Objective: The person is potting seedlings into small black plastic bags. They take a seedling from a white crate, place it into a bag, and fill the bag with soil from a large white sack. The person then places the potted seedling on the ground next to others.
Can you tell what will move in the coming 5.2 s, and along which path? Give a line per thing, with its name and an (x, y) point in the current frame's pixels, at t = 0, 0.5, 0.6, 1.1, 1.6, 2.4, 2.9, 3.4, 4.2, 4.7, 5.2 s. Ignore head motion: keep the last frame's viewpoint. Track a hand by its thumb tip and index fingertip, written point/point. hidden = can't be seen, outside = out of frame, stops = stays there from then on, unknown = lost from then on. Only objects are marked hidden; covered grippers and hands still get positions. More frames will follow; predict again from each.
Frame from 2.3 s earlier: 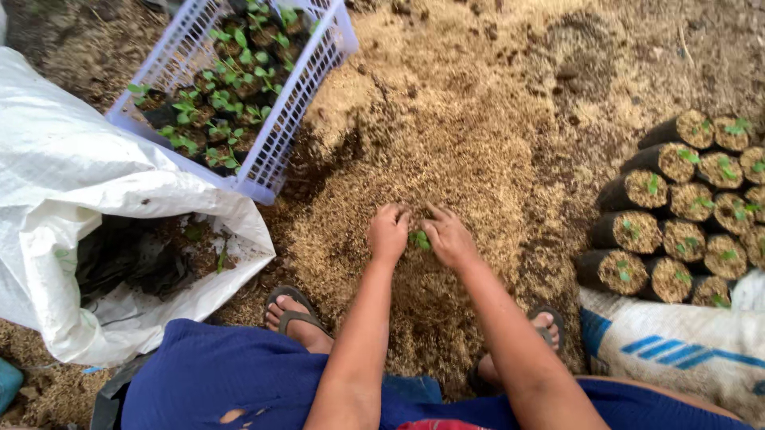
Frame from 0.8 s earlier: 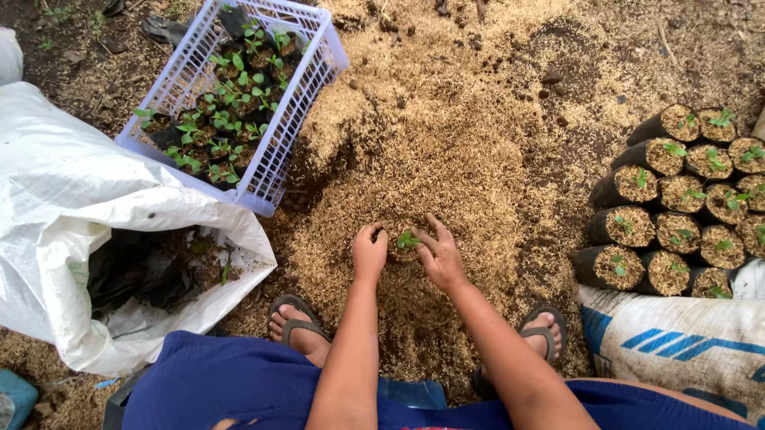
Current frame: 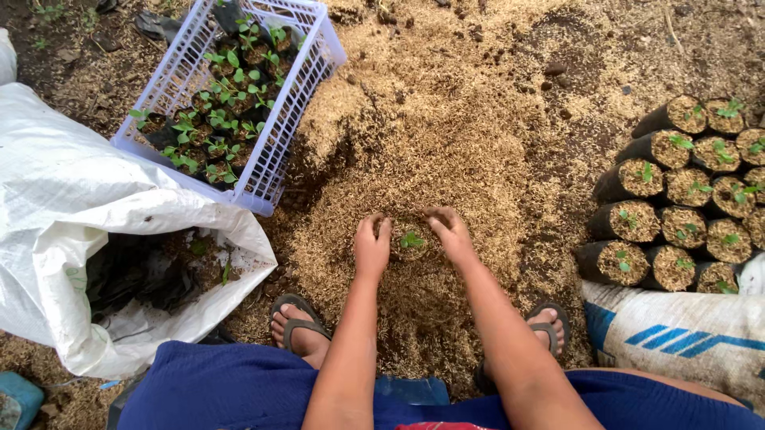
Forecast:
seedling potted in a black plastic bag: (409, 240) (408, 238) (410, 240) (402, 249) (440, 212) (648, 113) (644, 129) (643, 117) stops
left hand: (387, 223)/(381, 219) (388, 244)/(376, 239) (391, 245)/(379, 236) (391, 236)/(384, 224) (400, 198)/(406, 194) (443, 207)/(444, 201) (449, 202)/(453, 198) (475, 190)/(480, 201) (141, 193)/(121, 176) (208, 280)/(208, 273) (202, 272)/(195, 265)
right hand: (427, 218)/(424, 210) (410, 250)/(423, 220) (414, 256)/(425, 223) (413, 238)/(416, 225) (464, 205)/(456, 204) (678, 117)/(682, 124) (669, 131)/(682, 138) (676, 85)/(690, 93) (561, 252)/(558, 207) (573, 265)/(572, 223) (570, 265)/(572, 220)

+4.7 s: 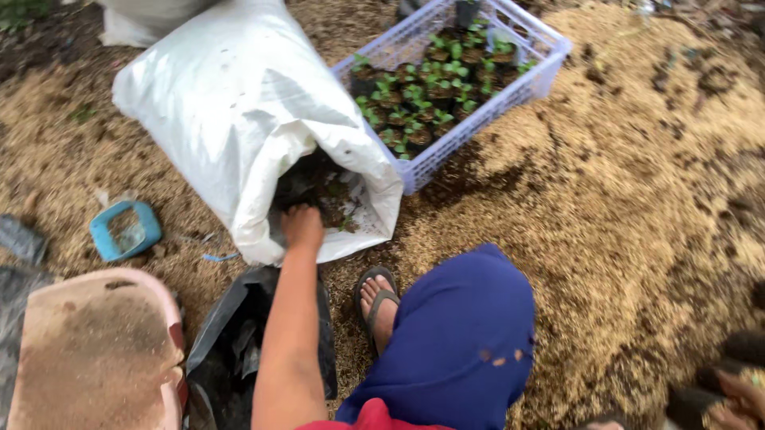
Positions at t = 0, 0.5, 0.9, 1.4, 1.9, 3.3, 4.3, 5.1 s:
small black plastic bag: hidden (313, 213) (554, 220) (701, 241) (692, 228) (718, 214) (727, 206) (730, 226)
left hand: (315, 222)/(316, 217) (329, 217)/(326, 208) (534, 215)/(545, 200) (686, 252)/(665, 223) (683, 186)/(659, 187) (637, 165)/(633, 147) (644, 181)/(633, 178) (660, 187)/(643, 184)
right hand: (695, 386)/(710, 344) (704, 388)/(722, 343) (681, 318)/(700, 255) (720, 253)/(716, 242) outside/(754, 228) (760, 259)/(759, 236) (737, 262)/(742, 229) outside/(719, 211)

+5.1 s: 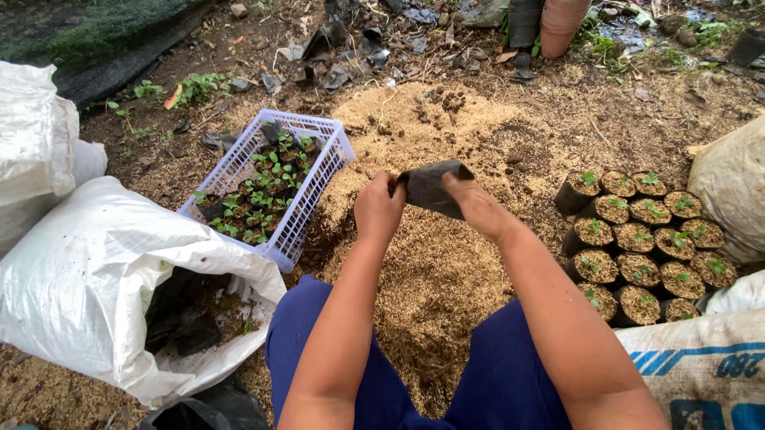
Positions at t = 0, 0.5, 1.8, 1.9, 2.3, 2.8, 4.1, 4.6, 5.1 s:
small black plastic bag: (434, 188) (439, 194) (421, 223) (420, 225) (411, 209) (436, 196) (444, 198) (441, 209) (438, 209)
left hand: (401, 184)/(395, 187) (405, 180)/(403, 178) (399, 185)/(394, 192) (400, 191)/(395, 191) (377, 188)/(378, 184) (399, 189)/(398, 186) (407, 187)/(403, 188) stops
right hand: (443, 175)/(420, 182) (441, 196)/(431, 195) (400, 209)/(386, 203) (400, 208)/(383, 202) (418, 214)/(415, 214) (439, 185)/(426, 184) (446, 206)/(432, 198) (429, 215)/(415, 201) (436, 216)/(425, 210)

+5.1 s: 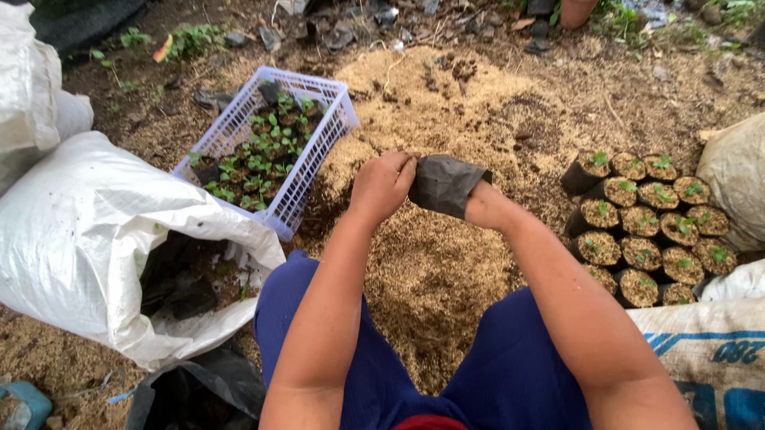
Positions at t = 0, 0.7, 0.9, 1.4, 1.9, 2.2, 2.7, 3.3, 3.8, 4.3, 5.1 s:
small black plastic bag: (447, 185) (399, 231) (393, 238) (390, 246) (398, 254) (396, 254) (395, 257) (394, 253) (396, 256) (396, 258) (403, 261)
left hand: (413, 164)/(411, 165) (399, 245)/(389, 228) (394, 254)/(381, 236) (376, 254)/(372, 248) (381, 257)/(379, 253) (380, 258)/(383, 254) (381, 260)/(382, 252) (379, 259)/(380, 253) (382, 263)/(384, 256) (389, 263)/(386, 258) (397, 263)/(393, 260)
right hand: (444, 192)/(432, 185) (395, 238)/(386, 239) (389, 243)/(382, 240) (427, 277)/(416, 254) (457, 308)/(453, 296) (444, 329)/(445, 324) (445, 342)/(451, 343) (424, 338)/(413, 336) (437, 326)/(430, 315) (427, 127)/(431, 126) (396, 63)/(405, 47)

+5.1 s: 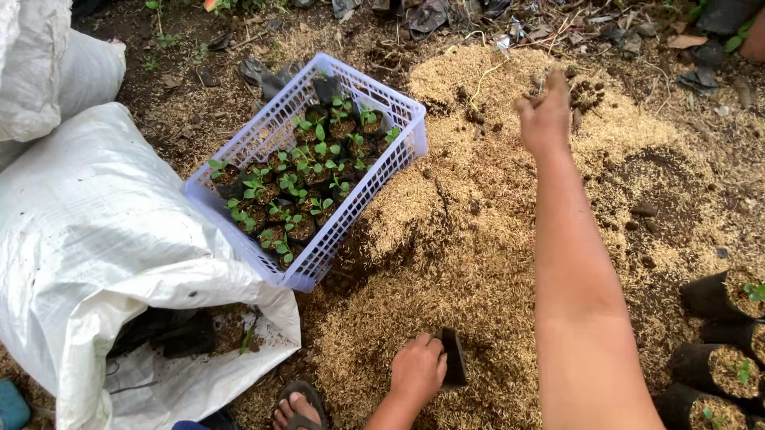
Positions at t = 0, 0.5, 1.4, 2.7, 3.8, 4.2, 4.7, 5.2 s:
small black plastic bag: (451, 357) (455, 354) (452, 352) (444, 328) (463, 346) (458, 341) stops
left hand: (443, 358)/(437, 350) (445, 351)/(441, 347) (444, 350)/(441, 346) (432, 335)/(429, 329) (436, 354)/(445, 333) (437, 347)/(442, 332) (461, 376)/(453, 375) (450, 336)/(457, 312)
right hand: (511, 92)/(530, 68) (448, 175)/(449, 170) (465, 193)/(469, 184) (517, 227)/(541, 213) (493, 347)/(512, 323) (462, 352)/(468, 332) (486, 369)/(492, 365) (478, 342)/(479, 331)

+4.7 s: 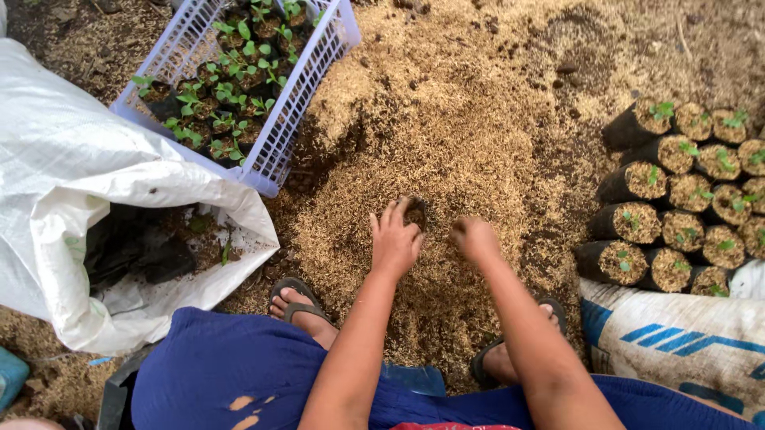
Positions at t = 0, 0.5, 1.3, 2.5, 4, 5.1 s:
small black plastic bag: (414, 215) (419, 215) (402, 227) (410, 221) (400, 221) (407, 223)
left hand: (423, 238)/(417, 240) (410, 213)/(413, 191) (366, 35)/(339, 3) (396, 234)/(397, 221) (401, 238)/(395, 241) (378, 159)/(374, 141)
right hand: (447, 235)/(453, 232) (431, 200)/(432, 195) (481, 179)/(506, 167) (408, 210)/(409, 186) (420, 236)/(414, 241) (439, 170)/(452, 153)

